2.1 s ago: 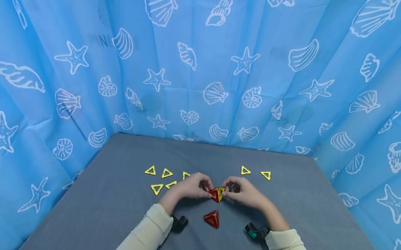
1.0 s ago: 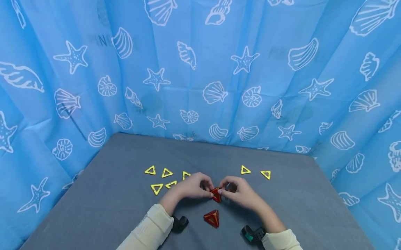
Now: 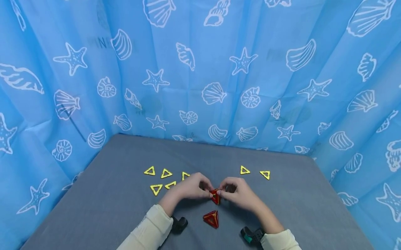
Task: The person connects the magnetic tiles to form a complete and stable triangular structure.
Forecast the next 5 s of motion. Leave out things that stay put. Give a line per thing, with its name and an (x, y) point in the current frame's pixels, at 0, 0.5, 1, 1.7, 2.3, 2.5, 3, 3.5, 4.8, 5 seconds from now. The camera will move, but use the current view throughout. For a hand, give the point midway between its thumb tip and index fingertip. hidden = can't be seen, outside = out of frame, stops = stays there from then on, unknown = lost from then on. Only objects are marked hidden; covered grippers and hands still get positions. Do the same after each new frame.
yellow and red triangular tile: (185, 176) (185, 176) (186, 176) (186, 177) (187, 176) (188, 176) (193, 179) (200, 182) (204, 184) (204, 184)
yellow and red triangular tile: (244, 170) (244, 170) (244, 170) (244, 171) (244, 170) (244, 170) (236, 172) (223, 175) (212, 181) (211, 180)
left hand: (217, 195) (213, 190) (198, 173) (190, 175) (189, 177) (191, 177) (196, 180) (203, 184) (207, 185) (207, 184)
right hand: (222, 192) (225, 188) (240, 174) (251, 170) (246, 170) (246, 171) (238, 172) (226, 176) (217, 181) (217, 180)

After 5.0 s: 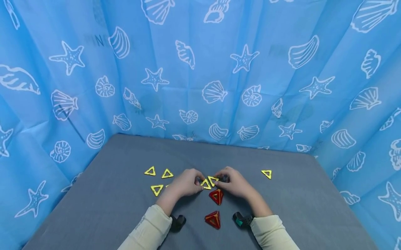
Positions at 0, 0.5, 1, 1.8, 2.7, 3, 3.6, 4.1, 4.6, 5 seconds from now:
yellow and red triangular tile: (167, 174) (167, 174) (167, 174) hidden (168, 173) (170, 173) (182, 175) (193, 179) (199, 182) (202, 182)
left hand: (209, 185) (208, 185) (207, 186) (187, 172) (172, 173) (173, 174) (185, 175) (196, 179) (202, 181) (205, 182)

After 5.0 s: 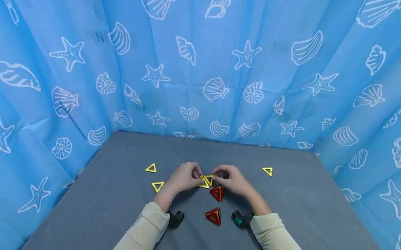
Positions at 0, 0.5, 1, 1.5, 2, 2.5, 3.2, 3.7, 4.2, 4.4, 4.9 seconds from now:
right hand: (216, 177) (214, 178) (214, 178) (218, 174) (231, 168) (247, 164) (271, 170) (272, 171) (272, 172) stops

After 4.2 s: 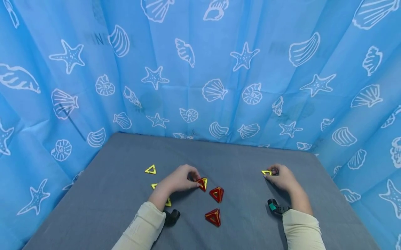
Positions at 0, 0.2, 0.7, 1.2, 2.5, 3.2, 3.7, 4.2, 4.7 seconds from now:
yellow and red triangular tile: (267, 173) (268, 172) (269, 173) (269, 172) (244, 166) (226, 172) (216, 177) (211, 180) (208, 182)
right hand: (272, 173) (272, 173) (274, 174) (273, 173) (250, 163) (232, 170) (222, 174) (217, 179) (215, 179)

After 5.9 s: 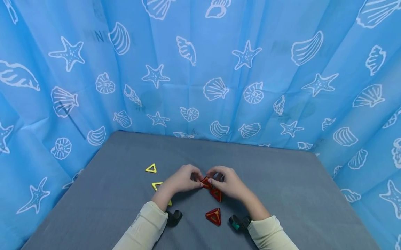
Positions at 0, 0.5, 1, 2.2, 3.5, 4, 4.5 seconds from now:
left hand: (207, 184) (207, 185) (207, 186) (207, 186) (163, 188) stops
right hand: (212, 178) (211, 180) (211, 180) (211, 181) (168, 197) (165, 202) (170, 201)

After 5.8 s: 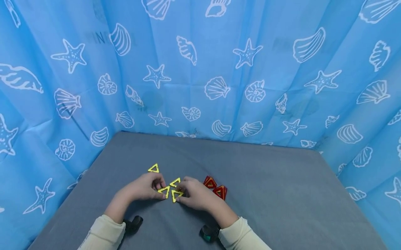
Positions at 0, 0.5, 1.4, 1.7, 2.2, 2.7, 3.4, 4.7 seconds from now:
yellow and red triangular tile: (164, 192) (166, 193) (168, 195) (168, 195) (168, 196) (169, 199) (167, 198) (165, 194)
yellow and red triangular tile: (176, 195) (176, 195) (176, 194) (175, 192) (172, 192) (172, 192) (170, 190) (166, 185)
yellow and red triangular tile: (175, 183) (175, 183) (175, 183) (175, 183) (175, 183) (175, 183) (175, 183) (177, 193)

